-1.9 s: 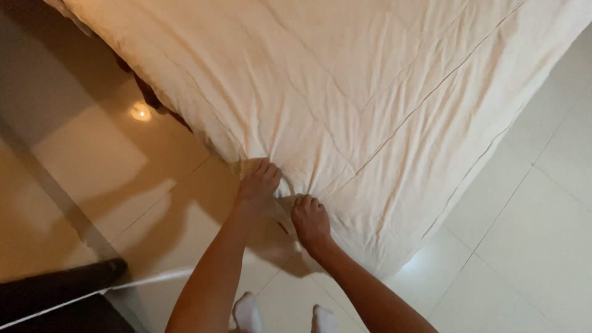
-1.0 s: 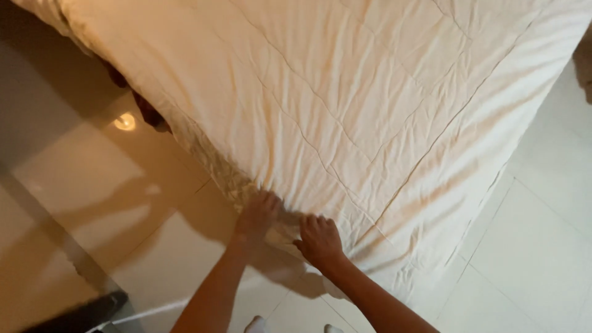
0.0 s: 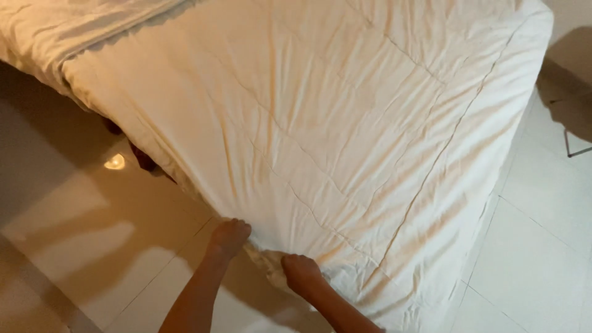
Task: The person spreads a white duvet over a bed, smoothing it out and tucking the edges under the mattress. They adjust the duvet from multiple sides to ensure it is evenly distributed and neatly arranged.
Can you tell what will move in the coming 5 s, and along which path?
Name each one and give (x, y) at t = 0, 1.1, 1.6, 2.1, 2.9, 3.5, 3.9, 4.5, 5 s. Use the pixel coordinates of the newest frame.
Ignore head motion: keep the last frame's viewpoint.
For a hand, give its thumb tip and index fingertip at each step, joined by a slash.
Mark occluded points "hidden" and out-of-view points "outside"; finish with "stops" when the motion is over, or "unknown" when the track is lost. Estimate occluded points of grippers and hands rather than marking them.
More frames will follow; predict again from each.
white duvet: (319, 120) (284, 63) (284, 63) (284, 63) (284, 63) (284, 63) (284, 63) (459, 27) (453, 31)
left hand: (244, 232)/(243, 232) (433, 170)/(410, 149) (462, 135)/(439, 120) (504, 94)/(487, 74) (524, 49)/(507, 35) (504, 52)/(492, 39) (490, 57)/(479, 47) (484, 43)/(479, 41) (489, 57)/(485, 56)
right hand: (293, 270)/(290, 269) (495, 170)/(491, 156) (548, 137)/(537, 132) (567, 86)/(562, 80) (558, 52)/(553, 47) (532, 43)/(528, 36) (506, 42)/(499, 34) (497, 26)/(493, 25) (498, 45)/(496, 47)

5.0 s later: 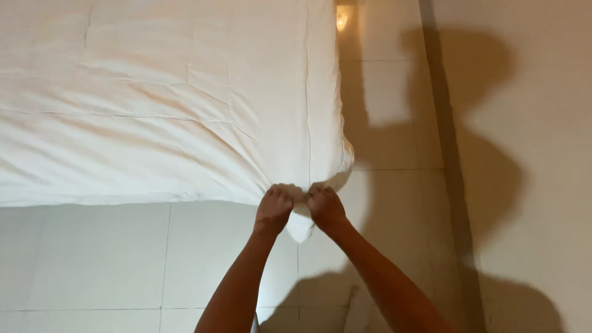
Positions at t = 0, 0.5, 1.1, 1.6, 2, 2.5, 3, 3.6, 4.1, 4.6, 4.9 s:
white duvet: (171, 102) (100, 23) (100, 23) (100, 23) (100, 23) (100, 23) (100, 23) (100, 23) outside outside outside
left hand: (284, 203)/(285, 198) (270, 212)/(262, 203) (283, 120)/(269, 118) outside outside outside outside outside outside outside outside
right hand: (313, 204)/(312, 203) (347, 202)/(356, 199) (369, 86)/(380, 86) outside outside outside outside outside outside outside outside

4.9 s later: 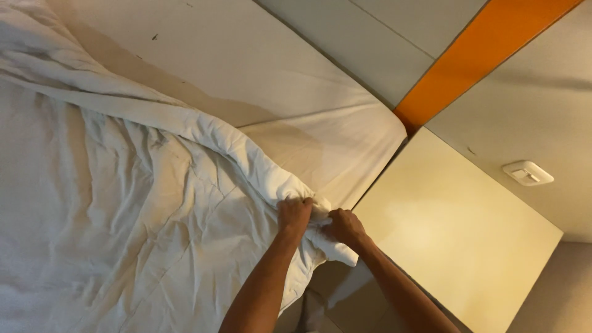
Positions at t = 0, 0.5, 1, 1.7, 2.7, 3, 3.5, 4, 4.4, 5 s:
white duvet: (130, 199) (86, 207) (20, 239) outside (10, 284) (26, 264) (53, 254) (75, 249) (99, 248) (101, 241)
left hand: (305, 208)/(306, 206) (296, 242)/(299, 226) (277, 285)/(275, 280) outside (276, 299)/(267, 290) (297, 267)/(282, 267) (303, 248)/(298, 248) (317, 250)/(314, 243) (279, 210)/(278, 189) (303, 198)/(305, 196)
right hand: (324, 231)/(330, 218) (314, 258)/(318, 249) (317, 302)/(324, 292) outside (297, 293)/(308, 284) (293, 247)/(299, 233) (298, 244)/(300, 233) (321, 240)/(324, 232) (301, 218)/(296, 193) (319, 212)/(322, 204)

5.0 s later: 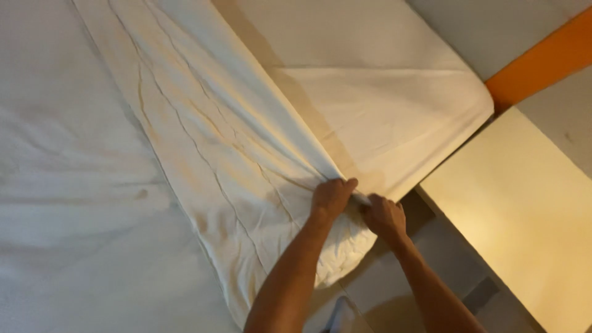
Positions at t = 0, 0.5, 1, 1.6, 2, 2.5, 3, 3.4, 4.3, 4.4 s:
white duvet: (153, 171) (141, 155) (128, 137) (126, 131) (128, 130) (124, 156) (141, 167) (164, 165) (127, 180) (131, 183)
left hand: (348, 189)/(351, 187) (319, 153)/(319, 153) (319, 138)/(317, 140) (266, 91)/(260, 98) (278, 105)/(269, 102) (193, 128)/(161, 126) (171, 147)/(158, 159) (181, 163)/(176, 173) (241, 241)/(225, 253) (249, 255)/(235, 266)
right hand: (363, 207)/(366, 200) (322, 174)/(332, 163) (326, 151)/(333, 156) (280, 114)/(287, 114) (290, 121)/(300, 115) (284, 113)/(297, 98) (317, 138)/(321, 130) (348, 164)/(359, 162) (359, 193)/(367, 175) (349, 207)/(358, 187)

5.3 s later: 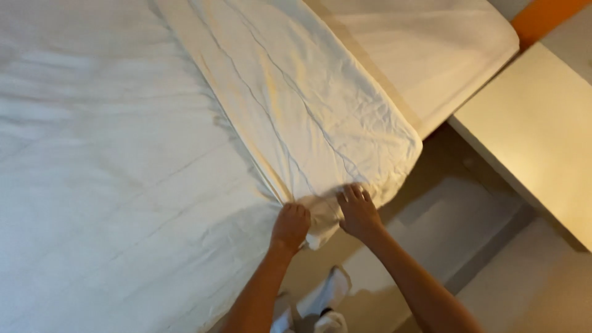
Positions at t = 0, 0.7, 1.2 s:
white duvet: (176, 148) (148, 133) outside
left hand: (300, 234)/(302, 215) (287, 221)/(290, 191) (257, 230)/(243, 197)
right hand: (340, 224)/(341, 194) (317, 209)/(316, 189) (302, 213)/(311, 184)

